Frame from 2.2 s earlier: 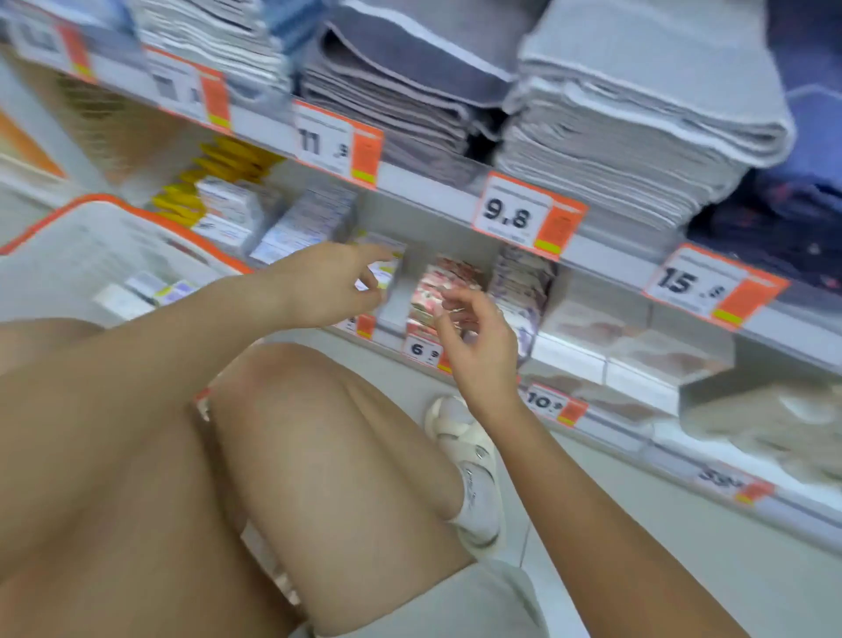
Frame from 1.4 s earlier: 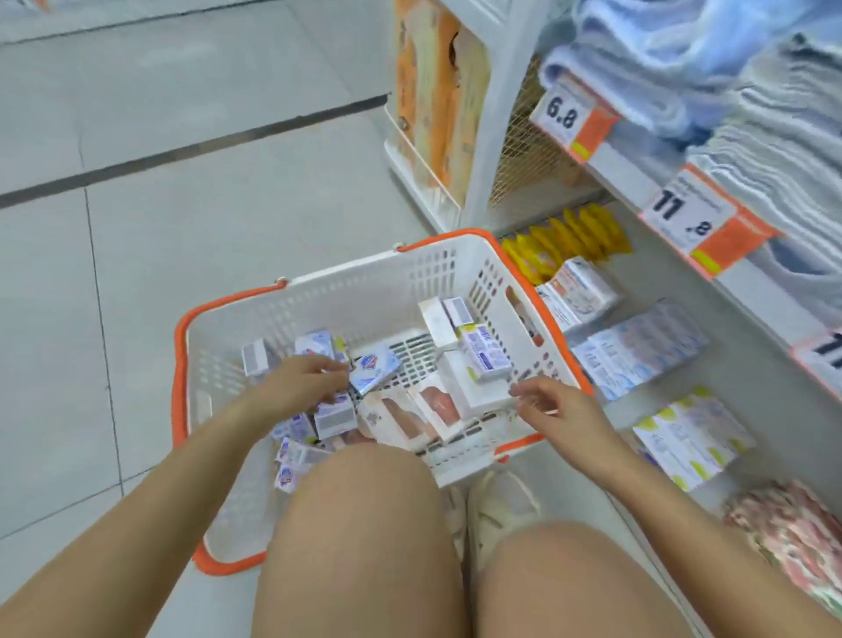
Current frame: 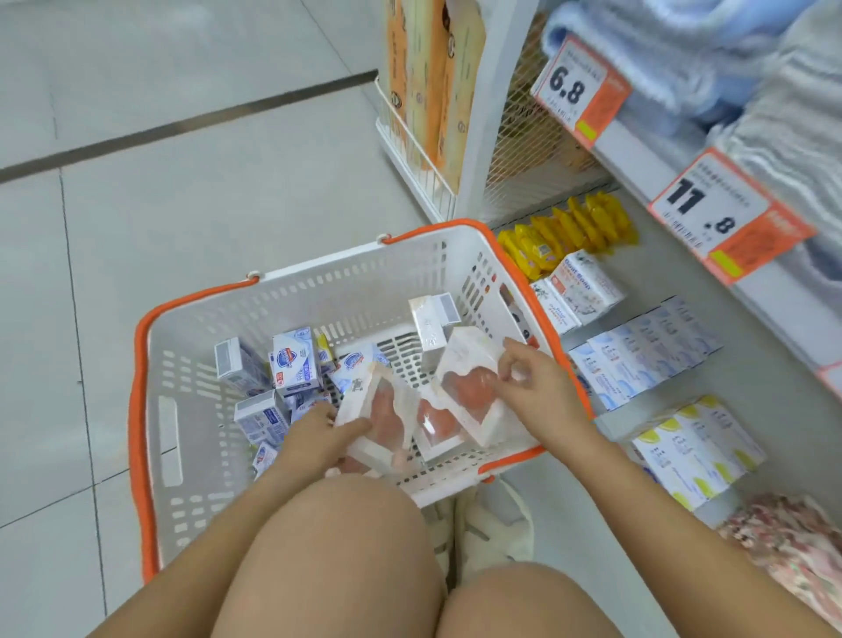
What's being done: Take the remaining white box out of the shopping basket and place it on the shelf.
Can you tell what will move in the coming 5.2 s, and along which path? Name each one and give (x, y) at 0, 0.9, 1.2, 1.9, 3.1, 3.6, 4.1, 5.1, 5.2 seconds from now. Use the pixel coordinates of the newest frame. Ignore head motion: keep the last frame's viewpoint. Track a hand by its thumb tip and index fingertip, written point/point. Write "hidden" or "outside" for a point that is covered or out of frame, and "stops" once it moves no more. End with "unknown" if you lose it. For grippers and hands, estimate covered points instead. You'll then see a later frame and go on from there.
white box with pink window: (378, 418) (831, 368) hidden hidden outside outside outside outside outside
white box with pink window: (474, 384) outside outside hidden outside outside outside outside outside
left hand: (374, 426)/(348, 425) (665, 487)/(651, 384) unknown
right hand: (489, 377)/(502, 382) outside outside unknown

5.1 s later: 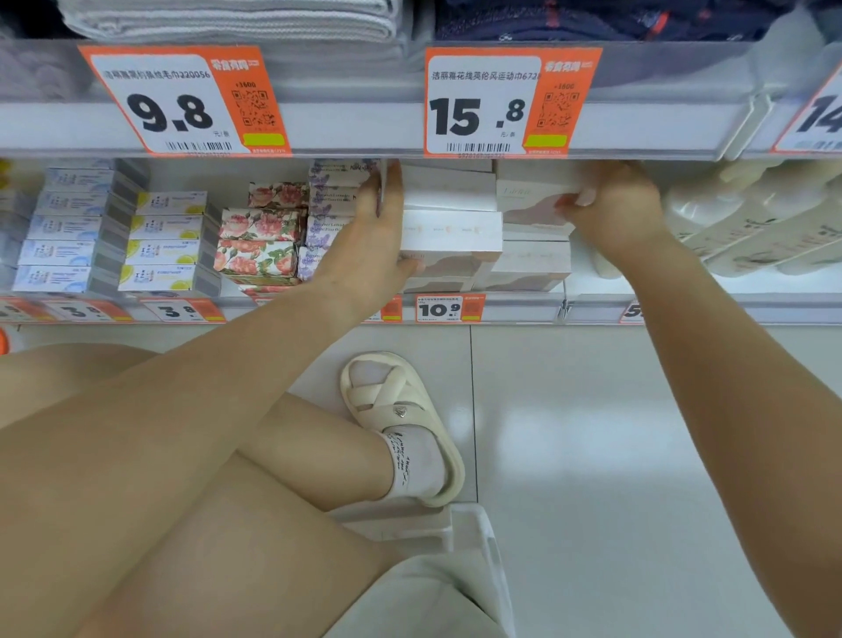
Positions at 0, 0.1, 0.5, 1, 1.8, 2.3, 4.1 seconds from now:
white box with pink window: (450, 238) (456, 238) (475, 239) (470, 223) (460, 227) (460, 228) (446, 222)
white box with pink window: (449, 189) (454, 192) (473, 190) (472, 176) (467, 180) (467, 180) hidden
left hand: (417, 257)/(394, 152) (425, 260)/(397, 164) (455, 267)/(479, 163) (437, 253)/(466, 150) (424, 251)/(440, 155) (425, 251)/(441, 155) outside
right hand: (568, 193)/(591, 179) (575, 189)/(595, 187) (581, 199)/(589, 154) (582, 203)/(593, 152) (579, 198)/(587, 152) (547, 182)/(568, 176) outside

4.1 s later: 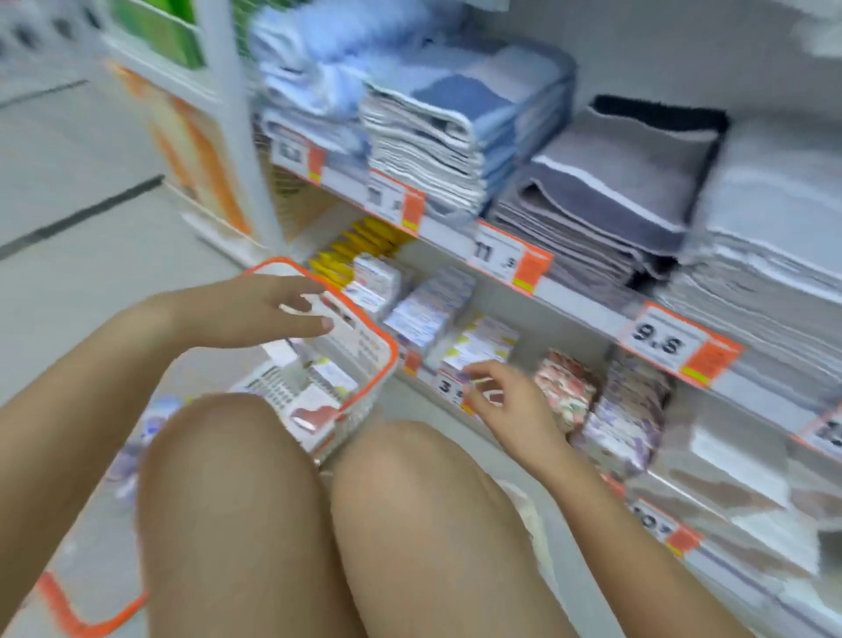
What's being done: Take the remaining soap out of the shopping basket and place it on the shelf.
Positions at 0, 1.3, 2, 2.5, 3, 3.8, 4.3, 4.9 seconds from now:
white box with pink window: hidden (261, 354) (297, 275) (359, 253) (517, 272) outside outside (809, 522)
yellow and white soap box: (334, 378) (314, 353) (306, 311) (354, 315) (409, 259) outside (829, 524) (794, 509)
left hand: (334, 321)/(328, 299) (275, 366)/(273, 364) (253, 306)/(260, 251) (313, 261)/(282, 199) (436, 272)/(417, 240) (755, 463)/(781, 443) (741, 490)/(746, 463) (716, 482)/(737, 454)
right hand: (465, 391)/(459, 377) (339, 383)/(326, 378) (337, 314)/(321, 303) (406, 250)/(366, 257) (576, 310)/(519, 287) outside outside (821, 549)/(832, 552)

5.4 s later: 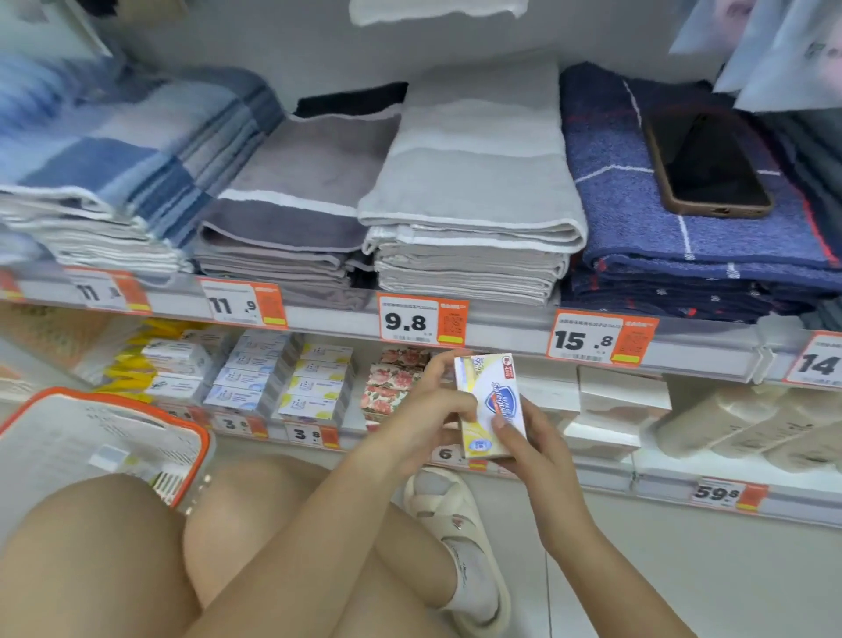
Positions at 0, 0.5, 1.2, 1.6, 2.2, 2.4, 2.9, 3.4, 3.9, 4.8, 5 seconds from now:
yellow and white soap box: (489, 404) (299, 415) (306, 332) (312, 343) (314, 341) (324, 340) (317, 340) (270, 353) hidden hidden hidden
left hand: (474, 423)/(485, 369) (246, 354)/(255, 329) (275, 424)/(283, 419) (273, 418)/(284, 407) (234, 446)/(249, 434) (261, 433)/(273, 423) (262, 442)/(273, 431) (81, 473)/(99, 459) outside outside outside
right hand: (497, 416)/(487, 391) (322, 431)/(324, 408) (330, 337)/(342, 341) (333, 340)/(330, 325) (326, 356)/(348, 333) (345, 362)/(358, 350) (337, 366)/(354, 346) (186, 416)/(169, 387) (100, 550)/(90, 538) outside outside

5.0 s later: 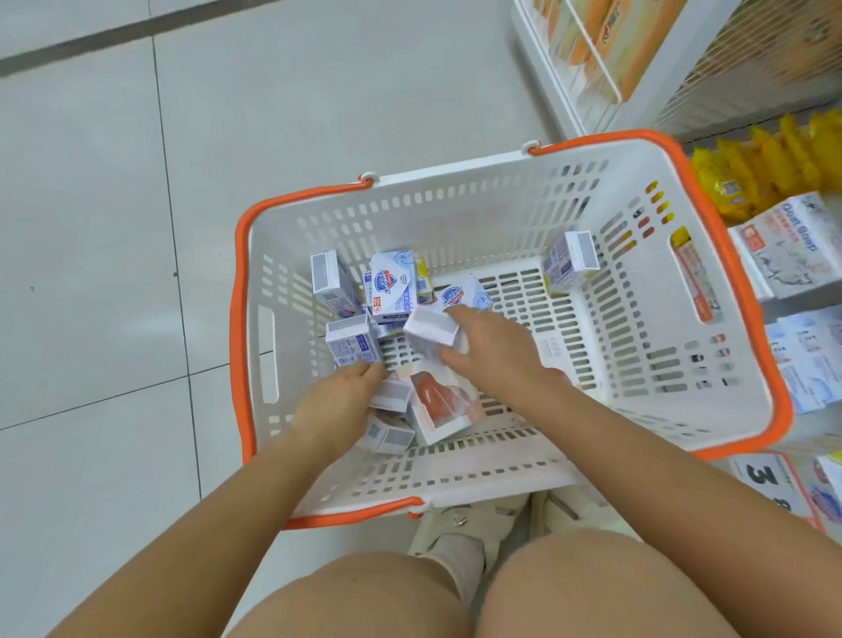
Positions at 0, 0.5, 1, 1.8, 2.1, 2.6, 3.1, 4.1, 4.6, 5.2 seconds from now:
blue and white soap box: (388, 395) (417, 326) hidden (588, 6) (516, 52) (623, 143) outside (826, 355) (809, 350) (807, 351)
blue and white soap box: (434, 332) (590, 313) hidden hidden hidden outside hidden outside outside outside
left hand: (362, 397)/(382, 364) (360, 293)/(380, 301) unknown
right hand: (437, 339)/(443, 306) (663, 274)/(636, 287) unknown

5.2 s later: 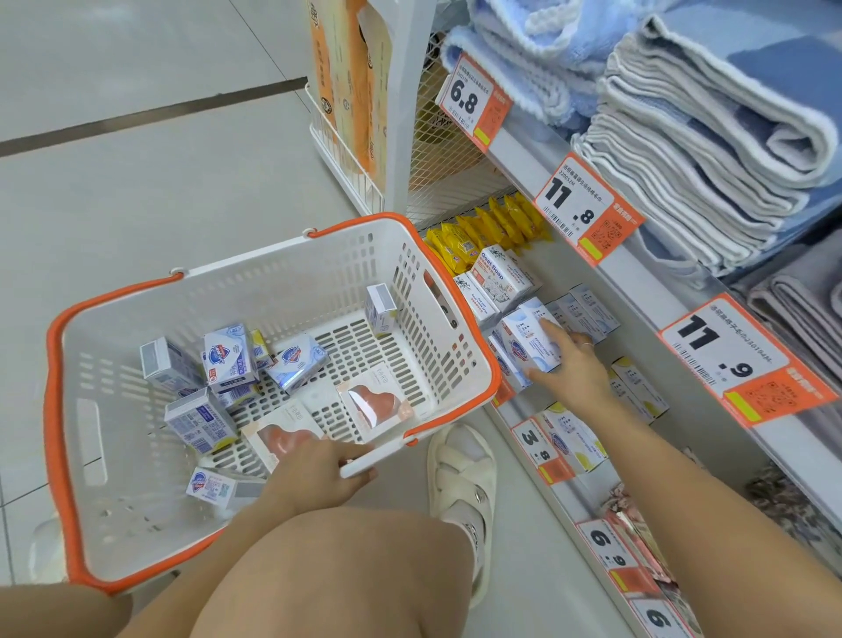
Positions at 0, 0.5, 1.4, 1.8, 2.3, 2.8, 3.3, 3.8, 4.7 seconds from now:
yellow and white soap box: (201, 422) (201, 422) (162, 402) (191, 408) (199, 423) (192, 291) hidden (146, 320) (63, 203)
blue and white soap box: (229, 357) (229, 357) (229, 357) (229, 357) (238, 360) (343, 318) (302, 203) (418, 244) (374, 220)
left hand: (374, 464)/(382, 453) (375, 463)/(385, 447) (238, 391)/(221, 384) (194, 418)/(184, 388) (208, 435)/(201, 417) (246, 316)/(230, 277) (81, 286)/(80, 195) (262, 278)/(289, 278) (179, 210)/(238, 245)
right hand: (526, 367)/(545, 321) (520, 375)/(543, 328) (358, 373)/(363, 329) (246, 371)/(281, 355) (243, 367)/(249, 369) (341, 343)/(339, 335) (270, 269)/(276, 216) (426, 215)/(390, 228) (336, 247)/(331, 244)

